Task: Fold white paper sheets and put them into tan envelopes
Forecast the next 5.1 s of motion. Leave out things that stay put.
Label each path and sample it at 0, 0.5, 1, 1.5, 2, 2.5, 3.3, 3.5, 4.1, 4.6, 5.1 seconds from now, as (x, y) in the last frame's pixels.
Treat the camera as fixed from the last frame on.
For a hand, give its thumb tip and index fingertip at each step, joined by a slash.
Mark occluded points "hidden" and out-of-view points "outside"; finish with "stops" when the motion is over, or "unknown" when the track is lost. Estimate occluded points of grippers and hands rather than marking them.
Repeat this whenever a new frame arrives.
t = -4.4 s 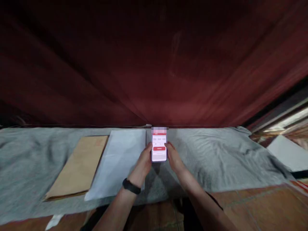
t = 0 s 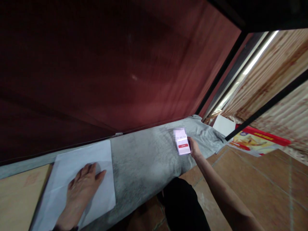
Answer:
white paper sheet: (80, 180) (80, 180) (80, 180) (80, 180) (80, 180) (80, 187) (120, 165) (123, 164) (132, 152) (129, 149) (135, 150)
left hand: (101, 171)/(94, 165) (103, 171)/(94, 165) (106, 176)/(96, 165) (104, 180)/(106, 165) (106, 180)/(108, 168) (102, 180)/(98, 169) (96, 170)/(91, 163) (103, 166)/(99, 161) (115, 157)/(116, 158) (110, 152)/(109, 152) (120, 163)/(121, 162)
right hand: (186, 137)/(185, 141) (188, 135)/(188, 136) (177, 137)/(177, 137) (113, 170)/(114, 170) (112, 169)/(114, 170) (112, 171)/(113, 172) (142, 154)/(144, 154) (139, 153)/(140, 152) (149, 145)/(148, 144) (149, 141)/(147, 139) (157, 151)/(155, 148)

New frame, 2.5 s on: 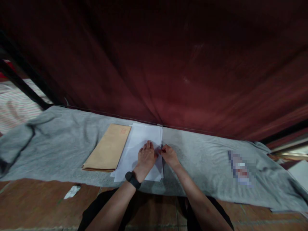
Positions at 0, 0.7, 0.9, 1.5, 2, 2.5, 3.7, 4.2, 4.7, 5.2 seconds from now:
white paper sheet: (144, 150) (172, 150) (173, 151) (186, 145) (190, 142) (190, 145) (187, 153) (185, 153) (183, 152) (182, 149)
left hand: (154, 153)/(153, 144) (153, 144)/(150, 138) (158, 144)/(154, 139) (170, 142)/(168, 143) (173, 137)/(169, 136) (172, 148)/(173, 148) (174, 159)/(171, 160) (171, 157)/(168, 160) (168, 156)/(168, 158) (168, 150)/(165, 151)
right hand: (160, 151)/(161, 152) (189, 152)/(189, 152) (185, 149)/(185, 148) (200, 147)/(198, 146) (205, 144)/(201, 141) (207, 158)/(203, 153) (201, 162)/(198, 166) (199, 161)/(198, 165) (196, 159)/(196, 163) (195, 154)/(196, 157)

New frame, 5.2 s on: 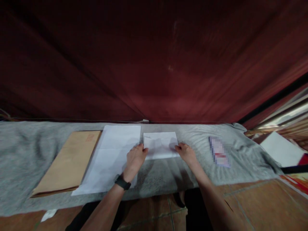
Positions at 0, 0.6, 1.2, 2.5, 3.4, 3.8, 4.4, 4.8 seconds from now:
left hand: (146, 149)/(143, 151) (146, 144)/(143, 145) (145, 143)/(142, 142) (157, 154)/(161, 144) (156, 152)/(153, 142) (154, 151)/(153, 141) (158, 143)/(156, 135) (154, 143)/(150, 135)
right hand: (176, 147)/(178, 150) (176, 143)/(177, 144) (176, 141)/(179, 141) (156, 150)/(156, 140) (173, 143)/(175, 135) (159, 150)/(158, 141) (162, 147)/(161, 139) (172, 142)/(174, 135)

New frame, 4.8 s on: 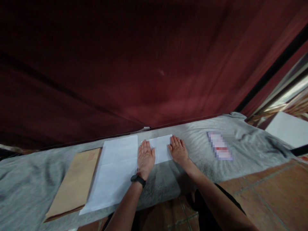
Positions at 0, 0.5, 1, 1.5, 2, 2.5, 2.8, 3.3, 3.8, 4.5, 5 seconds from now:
left hand: (152, 149)/(148, 142) (158, 158)/(159, 147) (157, 156)/(154, 146) (155, 156)/(151, 146) (156, 152)/(156, 143) (154, 150)/(150, 142) (154, 150)/(149, 142) (162, 159)/(161, 147) (158, 161)/(154, 150) (163, 171)/(162, 157) (161, 172)/(154, 158)
right hand: (170, 145)/(172, 138) (155, 152)/(154, 144) (164, 147)/(165, 138) (170, 145)/(170, 136) (155, 150)/(154, 142) (165, 147)/(166, 138) (173, 145)/(174, 137) (159, 155)/(158, 145) (167, 153)/(167, 143) (162, 168)/(159, 155) (172, 162)/(174, 150)

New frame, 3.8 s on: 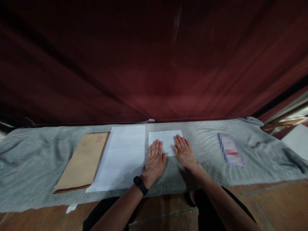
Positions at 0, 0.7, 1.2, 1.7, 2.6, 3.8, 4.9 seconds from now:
white paper sheet: (167, 143) (167, 144) (167, 143) (167, 143) (167, 143) (166, 139) (170, 149)
left hand: (164, 155)/(161, 143) (169, 165)/(169, 151) (166, 165)/(160, 151) (166, 153)/(166, 142) (163, 151)/(159, 141) (163, 140)/(165, 138) (160, 153)/(162, 141)
right hand: (174, 148)/(175, 138) (168, 162)/(167, 149) (178, 158)/(181, 146) (169, 148)/(169, 138) (184, 142)/(184, 139) (179, 140)/(177, 139) (179, 145)/(178, 137)

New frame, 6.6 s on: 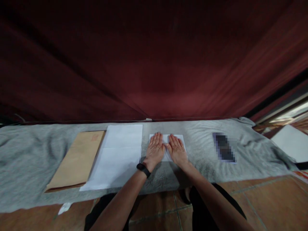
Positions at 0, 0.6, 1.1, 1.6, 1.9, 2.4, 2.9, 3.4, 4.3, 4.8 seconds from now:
left hand: (163, 145)/(163, 136) (156, 146)/(151, 137) (166, 161)/(169, 148) (161, 159)/(158, 146) (158, 158)/(155, 146) (168, 160)/(168, 148) (162, 153)/(159, 142) (163, 153)/(159, 142) (171, 153)/(167, 141) (160, 146)/(154, 137)
right hand: (168, 146)/(169, 137) (178, 144)/(183, 137) (165, 159)/(165, 147) (172, 154)/(175, 143) (178, 150)/(183, 141) (169, 154)/(167, 145) (177, 148)/(179, 139) (184, 146)/(184, 147) (181, 146)/(181, 149) (182, 146)/(182, 148)

